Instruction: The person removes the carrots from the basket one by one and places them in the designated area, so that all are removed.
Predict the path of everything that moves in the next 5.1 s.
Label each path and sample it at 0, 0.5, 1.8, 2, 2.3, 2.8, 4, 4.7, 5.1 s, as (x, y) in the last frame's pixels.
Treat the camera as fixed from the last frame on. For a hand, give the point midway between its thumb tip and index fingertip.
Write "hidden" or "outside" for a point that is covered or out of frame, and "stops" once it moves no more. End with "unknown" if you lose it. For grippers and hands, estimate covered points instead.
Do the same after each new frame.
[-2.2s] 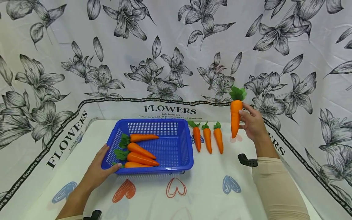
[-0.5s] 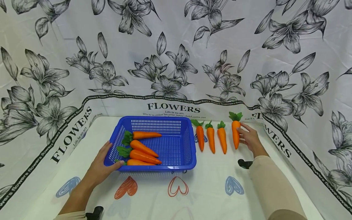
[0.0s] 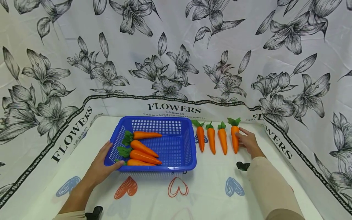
right hand: (236, 130) (234, 132) (236, 134) (237, 131) (240, 122) (243, 117) (207, 103) (171, 109) (159, 112)

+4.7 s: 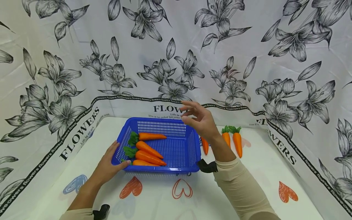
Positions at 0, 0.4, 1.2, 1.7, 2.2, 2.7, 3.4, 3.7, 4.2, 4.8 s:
right hand: (180, 110) (168, 113) (154, 117) (147, 123) (144, 127) (143, 132) (143, 137) (143, 140) stops

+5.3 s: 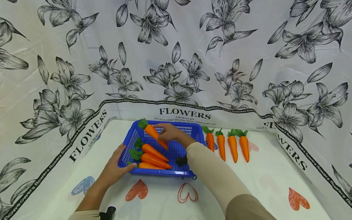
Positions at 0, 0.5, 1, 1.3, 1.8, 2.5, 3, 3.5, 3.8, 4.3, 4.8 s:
orange toy carrot with green leaves: (155, 134) (162, 123) (165, 125) (169, 125) (176, 129) (190, 134) (200, 138) (218, 143) (224, 148) (227, 154) (222, 162)
right hand: (150, 134) (160, 121) (165, 121) (168, 121) (177, 125) (191, 131) (202, 135) (220, 140) (226, 145) (228, 152) (222, 160)

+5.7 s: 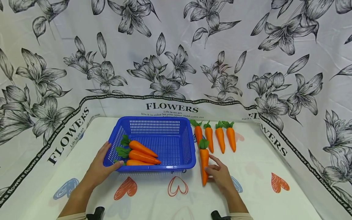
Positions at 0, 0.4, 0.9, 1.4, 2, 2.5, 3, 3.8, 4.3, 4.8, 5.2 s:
right hand: (204, 162) (203, 163) (201, 165) (206, 162) (215, 145) (214, 132) (195, 117) (169, 111) (154, 112) (144, 119) (138, 125)

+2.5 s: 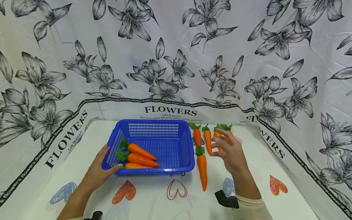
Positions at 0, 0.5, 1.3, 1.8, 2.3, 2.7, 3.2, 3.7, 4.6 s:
right hand: (212, 134) (194, 120) (168, 113) (153, 114) (143, 121) (137, 128) (134, 135) (132, 142) (134, 153)

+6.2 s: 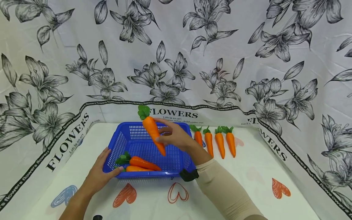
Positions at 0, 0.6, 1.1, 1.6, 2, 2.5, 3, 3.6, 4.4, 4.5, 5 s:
orange toy carrot with green leaves: (153, 133) (165, 133) (176, 136) (186, 139) (198, 142) (214, 147) (228, 150) (230, 157) (224, 168) (224, 169) (222, 171)
right hand: (150, 129) (165, 129) (176, 131) (186, 135) (198, 139) (216, 144) (229, 147) (231, 155) (224, 165) (223, 166) (221, 168)

